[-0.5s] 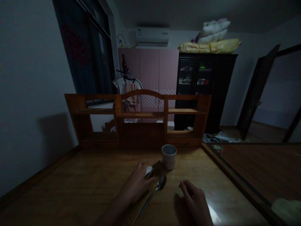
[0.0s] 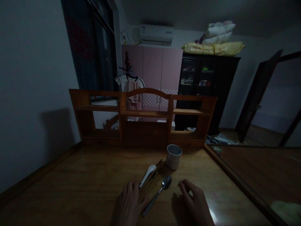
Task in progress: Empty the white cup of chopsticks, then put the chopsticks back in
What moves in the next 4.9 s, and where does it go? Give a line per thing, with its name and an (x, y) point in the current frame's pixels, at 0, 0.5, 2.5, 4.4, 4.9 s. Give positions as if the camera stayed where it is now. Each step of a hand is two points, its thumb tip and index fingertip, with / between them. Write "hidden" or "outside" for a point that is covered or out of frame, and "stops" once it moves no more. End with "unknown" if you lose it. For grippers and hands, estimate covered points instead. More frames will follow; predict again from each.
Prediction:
bunch of wooden chopsticks: (151, 185) (140, 176) hidden (153, 176) (151, 175)
loose wooden chopsticks: (150, 178) (135, 175) (130, 180) stops
white ceramic spoon: (148, 174) (137, 170) (134, 169) stops
metal spoon: (160, 191) (147, 180) (143, 174) stops
left hand: (144, 194)/(140, 185) (129, 191)/(135, 184) unknown
right hand: (180, 185)/(178, 190) (153, 189)/(145, 181) (156, 186)/(153, 198) (155, 181)/(154, 182) (152, 184)/(151, 184)

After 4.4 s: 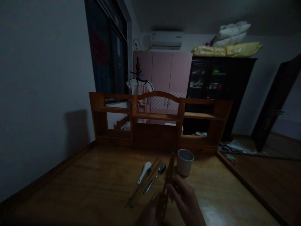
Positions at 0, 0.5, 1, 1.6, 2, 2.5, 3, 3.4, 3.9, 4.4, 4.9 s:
bunch of wooden chopsticks: (168, 180) (167, 179) (168, 181) (171, 184) (173, 186) (173, 187) (172, 187) (174, 184) (170, 183) stops
single wooden chopstick: hidden hidden hidden hidden (148, 180) (148, 180) (159, 174) (165, 184) (167, 183) (163, 182) hidden
left hand: (164, 198)/(168, 198) (167, 204)/(171, 206) (167, 206)/(172, 204) (159, 196)/(162, 192) (142, 189)/(142, 186) (140, 193)/(145, 194) (160, 197)/(160, 195) (166, 199)/(169, 197) (168, 209)/(171, 209) (167, 210)/(168, 207) (168, 207)/(167, 217)
right hand: (168, 185)/(167, 187) (166, 189)/(164, 188) (167, 189)/(165, 191) (170, 186)/(170, 193) (170, 187)/(170, 193) (171, 189)/(171, 195) (170, 188)/(169, 193) (172, 188)/(172, 194) (170, 189)/(170, 197) (166, 189)/(169, 201) (169, 168)/(166, 158)

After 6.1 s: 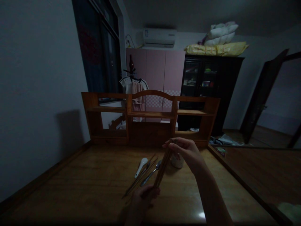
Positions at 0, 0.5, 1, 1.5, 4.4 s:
bunch of wooden chopsticks: (162, 168) (162, 162) (180, 161) (171, 174) (172, 151)
left hand: (157, 188)/(157, 189) (147, 185)/(148, 186) (125, 183)/(126, 188) (146, 190)/(145, 183) (170, 171)/(172, 170)
right hand: (169, 144)/(166, 143) (180, 139)/(176, 137) (199, 139)/(197, 136) (174, 155)/(174, 153) (173, 135)/(174, 139)

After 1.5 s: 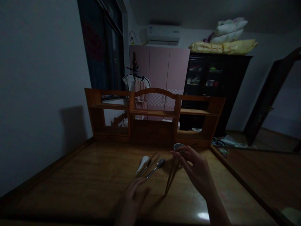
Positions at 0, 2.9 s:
bunch of wooden chopsticks: (173, 174) (174, 151)
left hand: (147, 188)/(146, 181) (171, 170)/(174, 169)
right hand: (177, 155)/(177, 153) (176, 134)/(176, 139)

